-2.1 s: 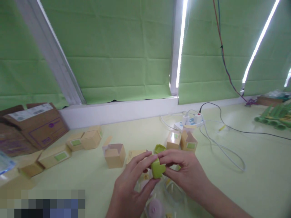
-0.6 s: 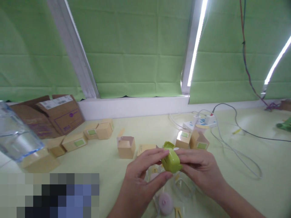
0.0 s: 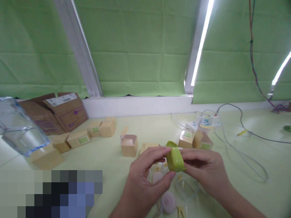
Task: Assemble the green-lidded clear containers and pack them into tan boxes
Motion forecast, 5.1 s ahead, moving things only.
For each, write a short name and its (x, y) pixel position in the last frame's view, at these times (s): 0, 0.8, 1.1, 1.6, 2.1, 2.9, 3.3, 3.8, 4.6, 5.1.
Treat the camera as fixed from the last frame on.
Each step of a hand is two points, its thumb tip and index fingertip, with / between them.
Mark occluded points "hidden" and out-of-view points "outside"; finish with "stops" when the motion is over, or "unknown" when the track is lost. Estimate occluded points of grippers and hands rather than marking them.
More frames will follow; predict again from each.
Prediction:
green plastic lid: (175, 160) (179, 164) (180, 166) (177, 162) (180, 163) (175, 158) (177, 160) (178, 164) (178, 163) (179, 167)
left hand: (171, 173)/(173, 152) (174, 178)/(178, 157) (176, 179)/(178, 156) (175, 176)/(172, 155) (177, 178)/(177, 160) (172, 171)/(171, 155) (174, 173)/(172, 156) (177, 177)/(174, 160) (175, 177)/(174, 153) (180, 184)/(175, 162)
right hand: (177, 165)/(175, 160) (181, 170)/(174, 166) (182, 169)/(176, 166) (179, 167)/(174, 161) (181, 171)/(176, 166) (179, 165)/(172, 163) (181, 161)/(178, 160) (183, 166)/(177, 170) (180, 166)/(175, 163) (183, 173)/(175, 170)

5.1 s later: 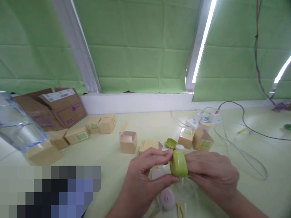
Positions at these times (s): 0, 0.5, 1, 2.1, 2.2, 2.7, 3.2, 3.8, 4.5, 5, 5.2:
green plastic lid: (179, 164) (178, 160) (170, 158) (176, 166) (177, 167) (178, 167) (164, 155) (144, 144) (165, 152) stops
yellow loop clip: hidden hidden hidden hidden (168, 160) (167, 160) (154, 154) (143, 145) (154, 153) stops
pale pink round insert: (167, 199) (167, 199) (167, 199) (167, 199) (167, 199) (167, 199) (167, 199) (169, 201) (182, 148) (172, 151) (171, 152)
left hand: (179, 181)/(174, 159) (172, 160)/(169, 161) (168, 156)/(163, 158) (170, 159)/(168, 174) (170, 159)/(167, 174) (167, 154)/(166, 167) (166, 153)/(165, 145) (142, 139)/(147, 140) (170, 159)/(162, 141) (167, 156)/(163, 143) (166, 155)/(162, 145)
right hand: (182, 170)/(174, 167) (183, 166)/(173, 165) (181, 162)/(178, 155) (173, 178)/(171, 153) (173, 179)/(172, 154) (172, 180)/(172, 152) (168, 174)/(168, 146) (171, 216)/(167, 201) (188, 148)/(187, 136) (173, 156)/(171, 145) (172, 155)/(171, 145)

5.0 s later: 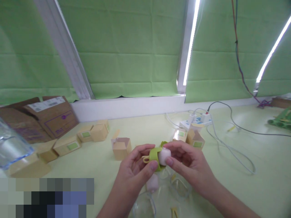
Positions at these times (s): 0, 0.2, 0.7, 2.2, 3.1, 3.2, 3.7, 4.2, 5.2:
green plastic lid: (156, 159) (155, 159) (155, 157) (156, 158) (138, 151) (137, 151) (137, 152) (144, 151) (149, 160)
yellow loop clip: (146, 160) (146, 161) (147, 159) hidden (135, 161) (135, 161) (136, 159) (138, 157) (141, 160)
pale pink round insert: (165, 156) (164, 156) (163, 157) (165, 161) (136, 144) (136, 144) (140, 145) (152, 151) (159, 159)
clear plastic container: (165, 177) (165, 177) (165, 177) (165, 177) (169, 170) (171, 166) (169, 162) (169, 154) (170, 158)
left hand: (158, 162)/(155, 149) (157, 161)/(154, 150) (160, 161)/(157, 147) (153, 159)/(159, 149) (137, 144)/(141, 143) (136, 144)/(140, 144) (136, 145)/(139, 137) (153, 156)/(145, 144) (153, 156)/(152, 151)
right hand: (165, 161)/(163, 150) (164, 160)/(163, 150) (162, 166)/(161, 149) (164, 168)/(159, 157) (163, 167)/(158, 164) (165, 164)/(161, 163) (163, 168)/(158, 152) (164, 166)/(165, 141) (163, 167)/(162, 145)

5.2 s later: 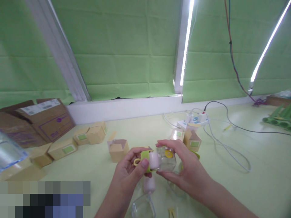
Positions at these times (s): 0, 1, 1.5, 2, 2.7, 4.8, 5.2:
green plastic lid: (145, 162) (150, 163) (155, 164) (157, 161) (153, 156) (218, 126) (201, 137)
yellow loop clip: (137, 162) (140, 164) (147, 164) (149, 162) (148, 148) (230, 123) (210, 133)
pale pink round insert: (154, 160) (158, 163) (161, 166) (164, 164) (159, 161) hidden hidden
clear plastic container: (166, 159) (165, 163) (166, 165) (167, 165) (161, 161) (207, 130) (191, 139)
tan box with green label: (193, 141) (193, 141) (193, 141) (193, 141) (193, 141) (188, 129) (169, 146)
left hand: (149, 158)/(149, 153) (152, 163)/(150, 157) (156, 168)/(155, 159) (158, 166)/(158, 159) (152, 161)/(148, 150) (191, 128)/(188, 122) (166, 147)/(160, 137)
right hand: (160, 169)/(158, 146) (159, 170)/(152, 150) (158, 172)/(153, 151) (156, 169)/(152, 147) (156, 177)/(156, 147) (213, 128)/(214, 118) unknown

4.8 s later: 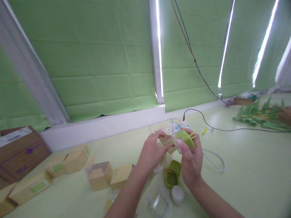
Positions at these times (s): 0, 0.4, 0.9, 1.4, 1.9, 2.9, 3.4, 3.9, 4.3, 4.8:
green plastic lid: (186, 140) (172, 152) (150, 171) (153, 172) (158, 171) hidden hidden hidden hidden hidden
yellow loop clip: (193, 136) (178, 148) (157, 167) (157, 166) (160, 166) hidden hidden hidden hidden hidden
clear plastic container: (178, 144) (164, 156) (141, 176) (144, 178) (152, 183) hidden hidden hidden hidden hidden
tan box with green label: (167, 143) (145, 167) (132, 177) (131, 183) (136, 190) (137, 187) (139, 194) (136, 196) (136, 197) (135, 201)
left hand: (169, 142)/(167, 136) (144, 168)/(138, 157) (135, 186)/(132, 173) (136, 190)/(134, 175) (136, 200)/(139, 179) (131, 188)/(134, 175) (136, 186)/(139, 178) (136, 184)/(139, 181) (134, 183)/(131, 176) (134, 184)/(139, 177)

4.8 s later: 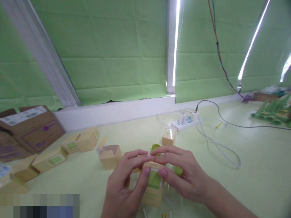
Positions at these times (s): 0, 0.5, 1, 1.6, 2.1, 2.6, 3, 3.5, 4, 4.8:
tan box with green label: (153, 184) (148, 181) (172, 151) (186, 142) (185, 140) stops
pale pink round insert: (141, 191) (141, 191) (141, 191) (141, 191) (141, 191) (141, 188) (160, 157) (155, 164) (151, 174) (149, 180)
yellow loop clip: hidden hidden (142, 178) (142, 178) (142, 178) hidden hidden hidden (149, 164) (145, 165)
green plastic lid: hidden (186, 157) (186, 157) (186, 157) (186, 157) (186, 157) (186, 157) (186, 157) (186, 157) (174, 170)
left hand: (146, 167)/(152, 160) (141, 163)/(146, 167) (138, 159)/(143, 155) (138, 160)/(143, 157) (136, 162)/(143, 164) (131, 177)/(137, 180) (146, 177)/(153, 168) (136, 175)/(147, 178) (142, 167)/(153, 161) (144, 173)/(150, 175)
right hand: (158, 172)/(150, 167) (151, 181)/(142, 163) (175, 149)/(168, 136) (188, 139)/(186, 134) (168, 158)/(164, 160) (148, 198)/(145, 179) (163, 164)/(160, 154) (159, 171)/(154, 163) (156, 168)/(155, 165) unknown

